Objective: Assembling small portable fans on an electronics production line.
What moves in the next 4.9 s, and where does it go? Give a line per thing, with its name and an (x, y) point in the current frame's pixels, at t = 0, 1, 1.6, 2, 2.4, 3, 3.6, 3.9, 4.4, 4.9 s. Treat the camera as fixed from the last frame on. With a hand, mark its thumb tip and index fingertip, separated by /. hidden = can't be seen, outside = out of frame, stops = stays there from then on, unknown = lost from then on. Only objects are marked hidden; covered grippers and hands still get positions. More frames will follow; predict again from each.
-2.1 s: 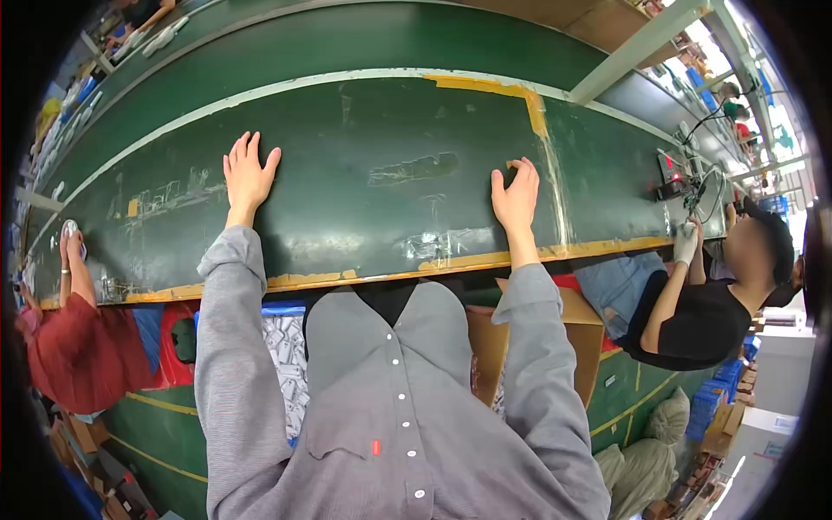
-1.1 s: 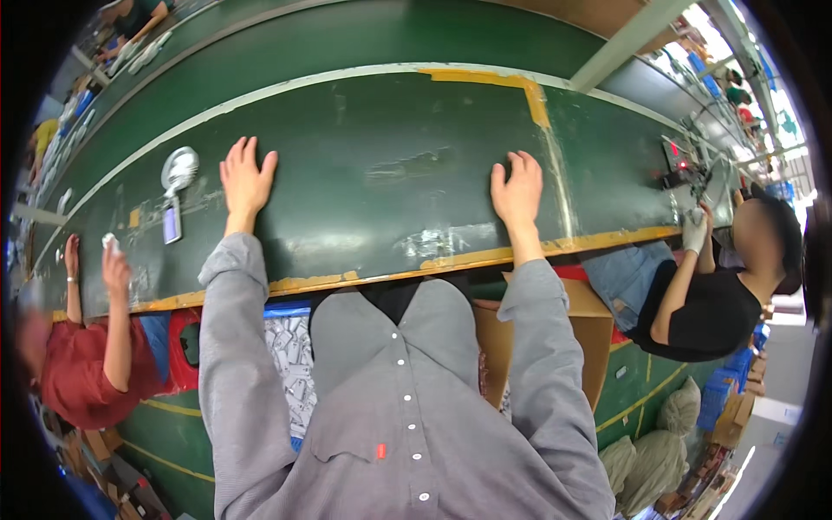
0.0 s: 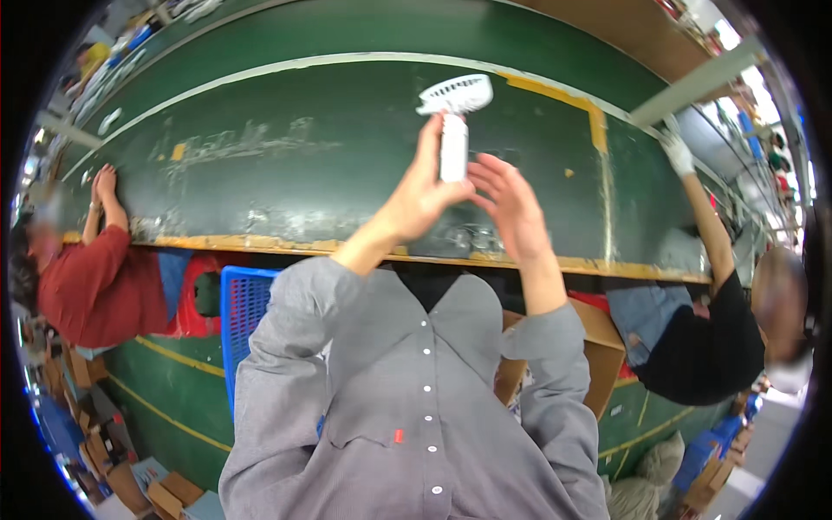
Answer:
white fan head with circuit board: (458, 94) (492, 233) (492, 259) (478, 315) (481, 276) (486, 251) (488, 236) (561, 219) (633, 203) (666, 212)
white fan handle casing: (454, 148) (551, 269) (533, 295) (509, 347) (541, 382) hidden hidden hidden hidden hidden
left hand: (470, 185)/(444, 114) (505, 241)/(522, 226) (505, 280)/(507, 265) (477, 338)/(475, 332) (437, 294)/(430, 284) (526, 302)/(540, 299) (562, 254)/(568, 252) (561, 227)/(571, 220) (428, 139)/(429, 118) (370, 130)/(356, 103)
right hand: (509, 168)/(481, 157) (587, 250)/(548, 248) (509, 276)/(508, 291) (489, 345)/(491, 349) (536, 384)/(534, 391) (498, 339)/(533, 294) (482, 259)/(492, 211) (500, 261)/(508, 225) (607, 222)/(635, 211) (571, 173)/(591, 161)

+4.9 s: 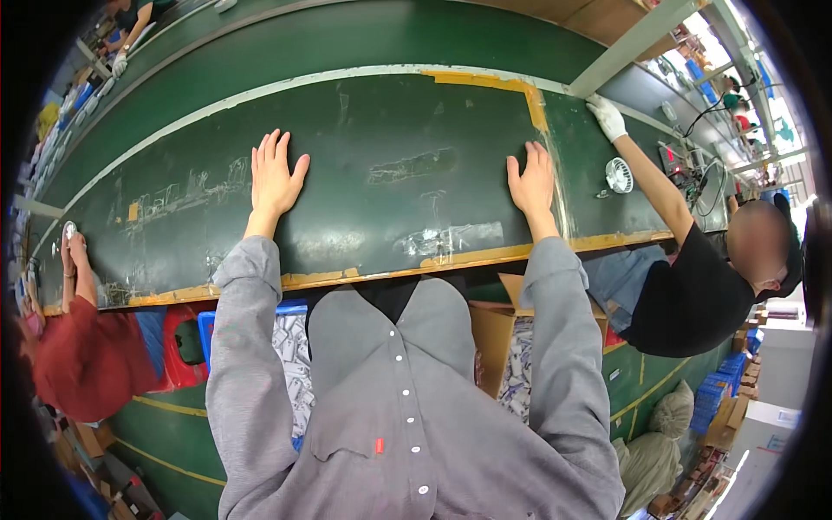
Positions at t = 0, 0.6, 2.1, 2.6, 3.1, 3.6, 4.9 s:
white fan head with circuit board: hidden hidden hidden (239, 119) (244, 124) (345, 155) (419, 223)
white fan handle casing: hidden hidden hidden (210, 158) (231, 160) (416, 160) (458, 248)
right hand: (512, 158)/(530, 142) (506, 158)/(525, 144) (515, 158)/(528, 143) (522, 159)/(536, 145) (517, 158)/(532, 145) (460, 174)/(459, 141) (498, 183)/(461, 228)

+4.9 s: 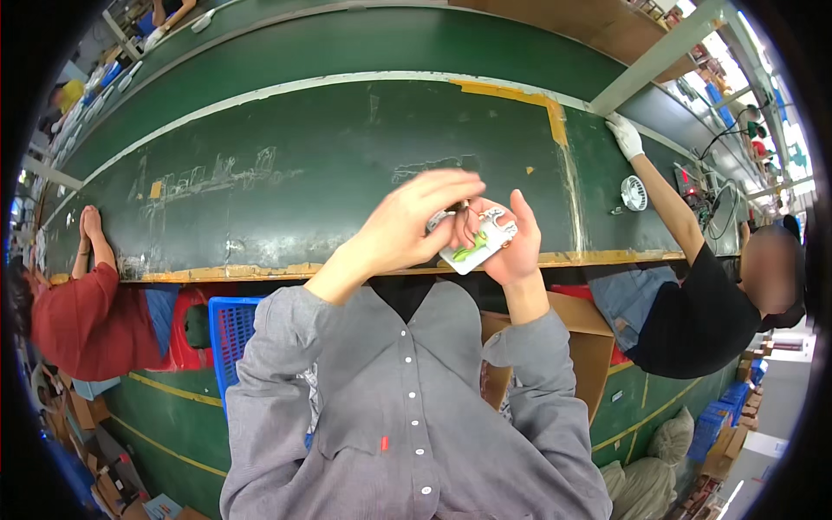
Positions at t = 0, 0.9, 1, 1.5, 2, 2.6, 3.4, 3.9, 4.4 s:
white fan head with circuit board: (439, 221) (439, 260) (439, 267) (416, 221) (508, 265) (615, 208) stops
white fan handle casing: (477, 243) (492, 252) (507, 288) (552, 396) hidden hidden hidden hidden hidden
left hand: (450, 219)/(472, 189) (451, 255)/(462, 248) (434, 233)/(438, 227) (443, 216)/(453, 207) (520, 255)/(533, 246) (303, 157)/(297, 148) (311, 159)/(289, 139) (319, 154)/(297, 135) unknown
right hand: (518, 186)/(480, 226) (465, 256)/(466, 262) (517, 283)/(514, 292) (560, 396)/(569, 398) (495, 256)/(523, 229) (565, 184)/(579, 167) (509, 169)/(526, 151) (518, 167)/(531, 149) (519, 167)/(531, 150)

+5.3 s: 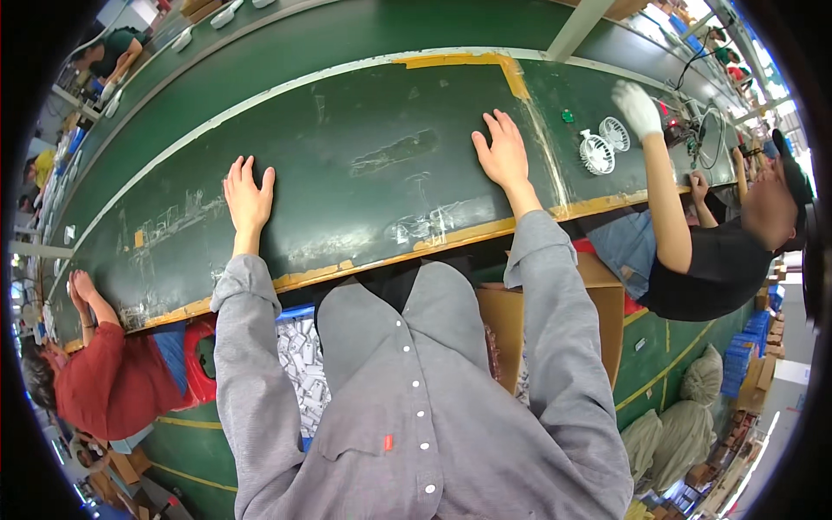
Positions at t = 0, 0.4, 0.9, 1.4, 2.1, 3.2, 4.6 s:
right hand: (476, 133)/(488, 113) (476, 132)/(487, 113) (490, 135)/(499, 110) (497, 130)/(495, 123) (492, 132)/(489, 128) (509, 118)/(528, 112) (443, 250)/(452, 201)

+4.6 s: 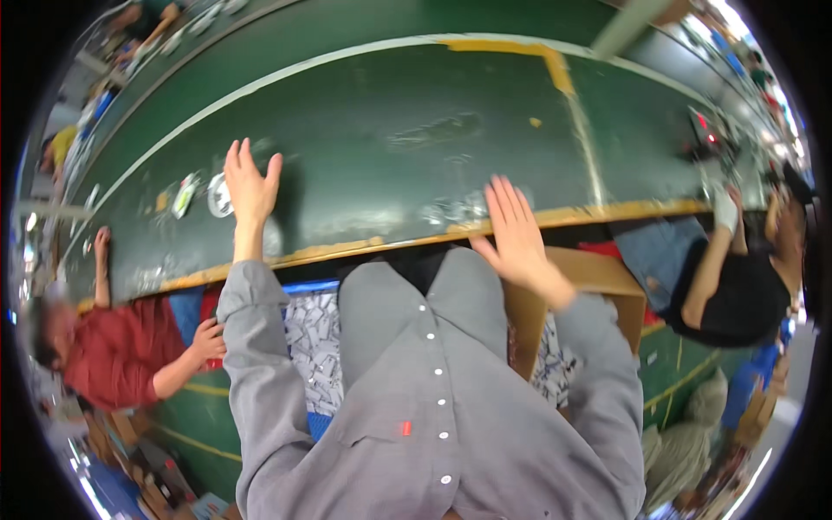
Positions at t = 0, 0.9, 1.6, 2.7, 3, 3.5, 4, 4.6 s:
white fan head with circuit board: (221, 195) (396, 99) (449, 168) (510, 235) (580, 248) (637, 154) (664, 143) (664, 143)
white fan handle casing: (186, 195) (415, 125) (521, 245) (601, 351) hidden hidden hidden hidden
left hand: (280, 157)/(248, 139) (426, 79)/(437, 67) (427, 128)/(434, 96) (493, 186)/(502, 174) (541, 240)/(556, 230) (382, 133)/(386, 118) (330, 124)/(320, 113) (337, 124)/(315, 107)
right hand: (479, 238)/(494, 190) (513, 248)/(531, 238) (542, 193)/(527, 214) (586, 346)/(597, 348) (513, 236)/(542, 212) (648, 161)/(662, 158) (528, 129)/(539, 104) (521, 127)/(536, 104)

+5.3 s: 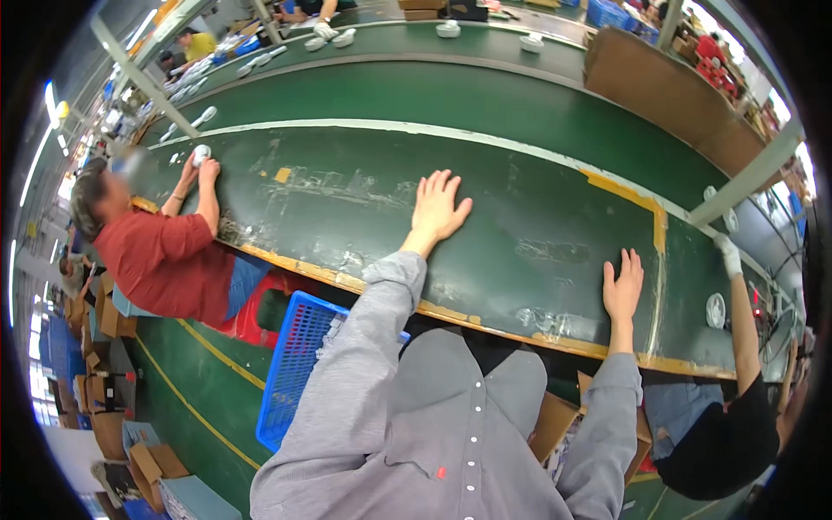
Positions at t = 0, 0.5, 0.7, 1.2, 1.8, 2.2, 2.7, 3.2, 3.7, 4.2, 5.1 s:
white fan head with circuit board: hidden hidden hidden (329, 147) (406, 145) (543, 255) (607, 315) (577, 345) (580, 317) (581, 279) (688, 307)
white fan handle casing: hidden hidden hidden (321, 178) (397, 179) (602, 295) (594, 361) (576, 427) (588, 453) (559, 486) hidden
left hand: (469, 202)/(456, 177) (469, 201)/(458, 176) (471, 201)/(459, 177) (465, 197)/(455, 174) (389, 179)/(386, 179) (580, 307)/(587, 295) (564, 333)/(608, 306) (556, 400)/(574, 393) (568, 412)/(580, 411) (597, 326)/(607, 320) (493, 210)/(494, 193)
right hand: (610, 266)/(626, 250) (611, 265)/(626, 251) (613, 265)/(628, 250) (612, 265)/(626, 251) (616, 264)/(626, 253) (621, 275)/(587, 259) (594, 328)/(574, 334) (566, 399)/(557, 407) (580, 414)/(569, 432) (576, 478)/(574, 479) (680, 325)/(689, 316)

